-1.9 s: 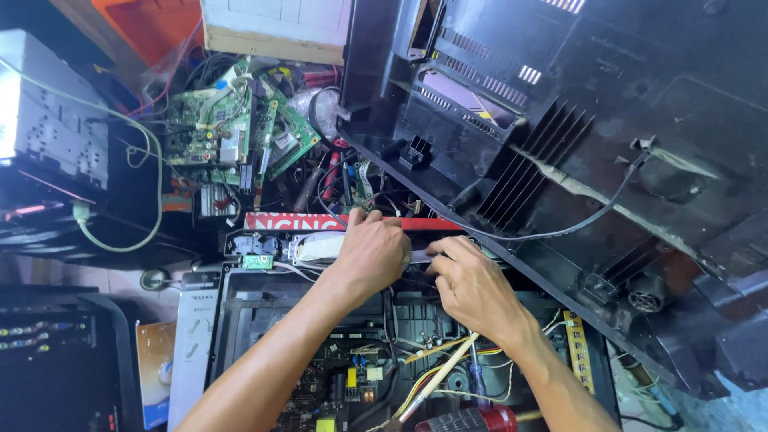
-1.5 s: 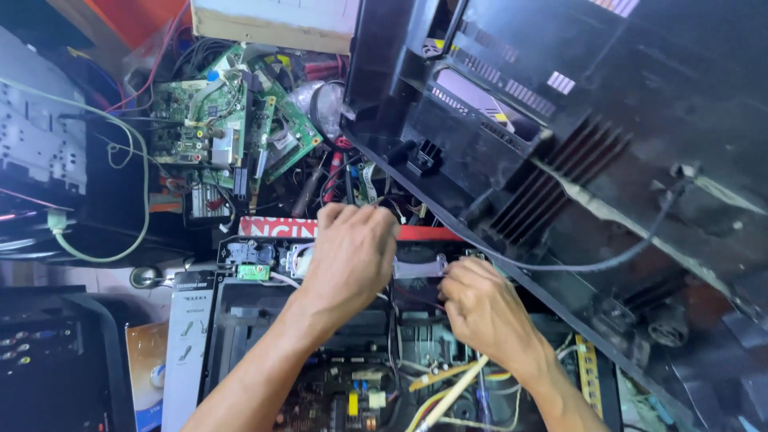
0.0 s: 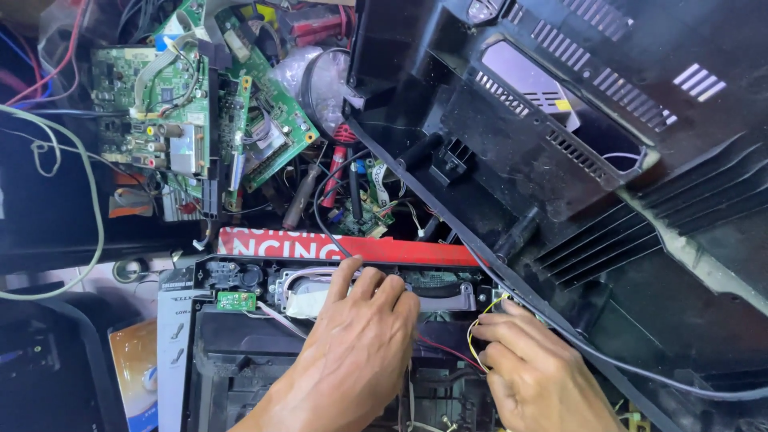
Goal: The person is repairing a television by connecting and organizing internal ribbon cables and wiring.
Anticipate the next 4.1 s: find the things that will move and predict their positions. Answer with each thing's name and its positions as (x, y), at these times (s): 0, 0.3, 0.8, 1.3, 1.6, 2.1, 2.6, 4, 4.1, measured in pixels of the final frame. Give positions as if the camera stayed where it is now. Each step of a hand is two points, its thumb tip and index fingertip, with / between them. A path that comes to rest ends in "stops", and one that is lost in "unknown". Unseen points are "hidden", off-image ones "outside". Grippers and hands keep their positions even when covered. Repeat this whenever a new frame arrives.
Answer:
gray plastic speaker bracket: (430, 300) (431, 304) (436, 306) (445, 304) (459, 304) (462, 309) (461, 308) (447, 292) (447, 296)
left hand: (398, 325)/(398, 326) (393, 325)/(401, 324) (403, 321)/(402, 328) (412, 315)/(419, 315) (434, 313)/(435, 319) (440, 318)/(437, 325) (439, 315)/(440, 318) (420, 302)/(423, 303) (426, 306)/(423, 308)
right hand: (492, 356)/(485, 365) (498, 360)/(470, 334) (484, 392)/(489, 367) (471, 330)/(479, 300) (469, 326)/(479, 299) (472, 329)/(480, 309) (473, 327)/(480, 316) (482, 326)/(489, 320) (483, 328)/(488, 322)

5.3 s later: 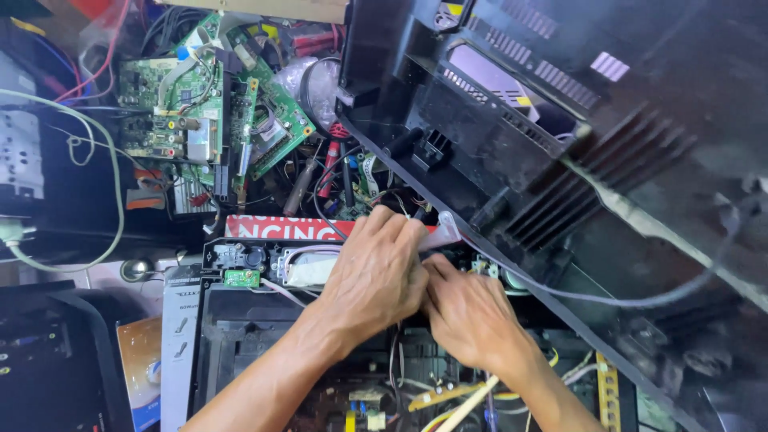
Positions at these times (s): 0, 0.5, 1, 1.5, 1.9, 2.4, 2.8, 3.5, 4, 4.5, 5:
gray plastic speaker bracket: (434, 238) (435, 239) (436, 229) (444, 243) (454, 272) (436, 274) (431, 276) (426, 275) (427, 278) (426, 286) (426, 285)
thin yellow and white wire: hidden hidden (475, 318) (478, 327) (455, 309) stops
left hand: (412, 270)/(410, 255) (413, 271)/(414, 251) (414, 260)/(417, 239) (422, 262)/(419, 250) (433, 280)/(434, 278) (396, 285)/(418, 273) (396, 285)/(413, 269) (397, 286)/(413, 272) (399, 290)/(411, 269) (394, 291)/(409, 280) (395, 283)/(409, 275)
right hand: (420, 293)/(430, 294) (426, 278)/(432, 284) (426, 274)/(436, 268) (411, 286)/(428, 295) (478, 308)/(464, 292) (462, 311)/(461, 306) (467, 286)/(444, 260) (452, 282)/(440, 276) (453, 285)/(445, 287) stops

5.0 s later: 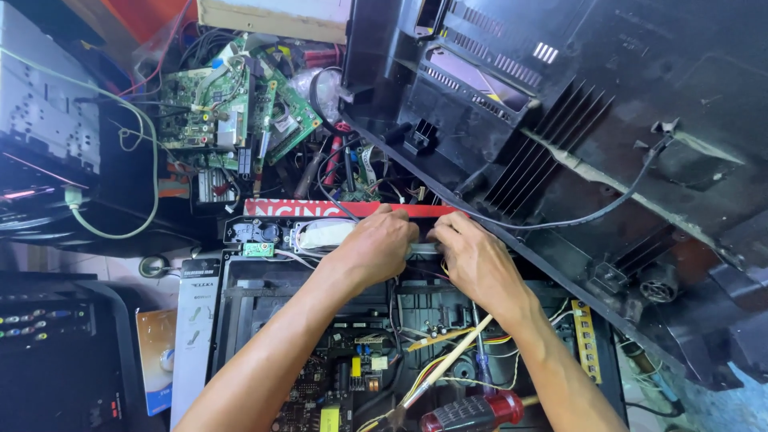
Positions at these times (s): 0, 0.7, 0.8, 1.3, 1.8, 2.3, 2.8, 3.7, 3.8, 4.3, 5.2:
gray plastic speaker bracket: (421, 248) (423, 248) (424, 248) (422, 248) (422, 244) (425, 232) (424, 225) (424, 220) (424, 218) (428, 221) (424, 245)
left hand: (394, 253)/(406, 247) (396, 256)/(403, 249) (397, 252)/(403, 247) (394, 261)/(405, 246) (402, 254)/(406, 243) (403, 242)/(408, 233) (406, 234)/(411, 229) (407, 230)/(411, 224) (406, 232)/(411, 224) (410, 232)/(412, 226) (408, 253)/(413, 251)
right hand: (444, 243)/(435, 246) (450, 246)/(435, 244) (448, 247)/(435, 244) (443, 254)/(431, 238) (449, 249)/(436, 252) (438, 265)/(419, 249) (428, 266)/(423, 262) (414, 263)/(410, 267) (414, 260)/(410, 266) (416, 259)/(421, 257) (442, 253)/(435, 244)

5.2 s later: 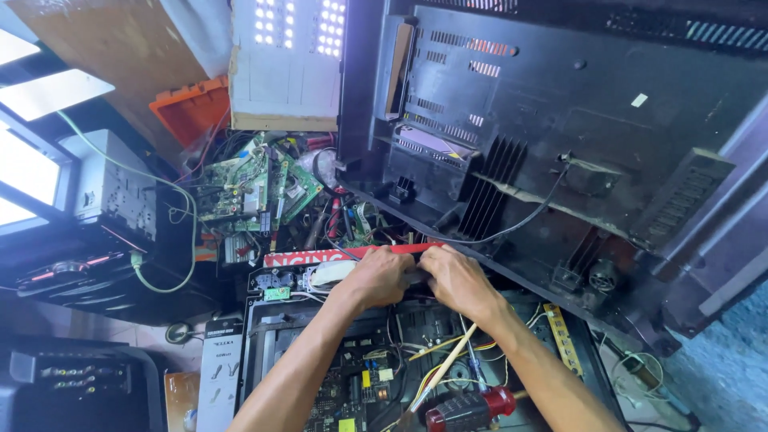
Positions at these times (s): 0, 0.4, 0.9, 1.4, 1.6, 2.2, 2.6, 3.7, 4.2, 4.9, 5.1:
right hand: (431, 279)/(425, 273) (431, 278)/(424, 271) (429, 277)/(421, 266) (432, 278)/(420, 268) (433, 277)/(419, 266) (427, 282)/(418, 265) (427, 281)/(420, 266) (424, 282)/(423, 271) stops

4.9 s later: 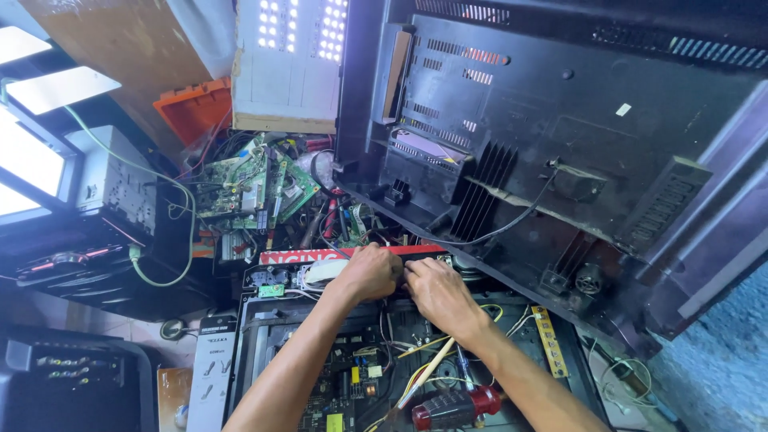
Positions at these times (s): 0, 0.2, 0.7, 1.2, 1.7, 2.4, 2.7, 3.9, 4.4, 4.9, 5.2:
gray plastic speaker bracket: (401, 271) (401, 273) (402, 272) (409, 269) (408, 259) (402, 241) stops
thin yellow and white wire: hidden hidden hidden hidden hidden (492, 309) (494, 309) (495, 309) (441, 302) stops
left hand: (392, 286)/(392, 277) (392, 286)/(391, 278) (392, 284)/(390, 279) (393, 276)/(395, 276) (393, 268)/(393, 271) (393, 251)/(389, 249) stops
right hand: (407, 284)/(406, 278) (411, 283)/(412, 283) (403, 285)/(412, 289) (403, 286)/(415, 297) (414, 289)/(402, 282) (393, 277)/(403, 280) (391, 275)/(406, 282) (393, 265)/(403, 277) (398, 260)/(408, 273) (395, 262)/(407, 277) (393, 267)/(404, 280)

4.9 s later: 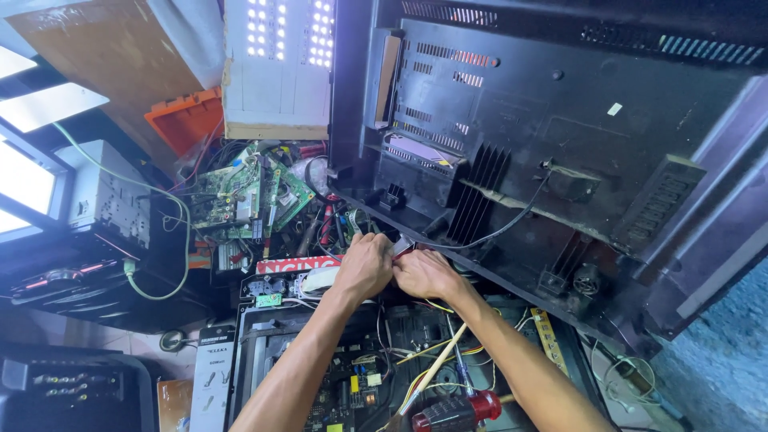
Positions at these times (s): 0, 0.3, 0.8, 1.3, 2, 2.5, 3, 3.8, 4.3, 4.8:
gray plastic speaker bracket: (398, 246) (399, 247) (399, 250) (399, 250) (399, 251) (400, 247) (399, 249) (401, 275) stops
left hand: (389, 254)/(389, 251) (390, 255)/(389, 252) (390, 257)/(389, 256) (389, 258)/(391, 254) (389, 260)/(391, 256) (388, 258)/(391, 253) (393, 267)/(388, 255) (387, 278)/(392, 275) (391, 284)/(389, 281) (391, 283)/(392, 284)
right hand: (393, 268)/(405, 283) (392, 274)/(403, 286) (391, 276)/(402, 288) (399, 275)/(405, 282) (389, 273)/(398, 286) (391, 281)/(401, 289) (393, 268)/(403, 278) (418, 280)/(411, 279) (420, 281)/(411, 280) (416, 269)/(408, 269)

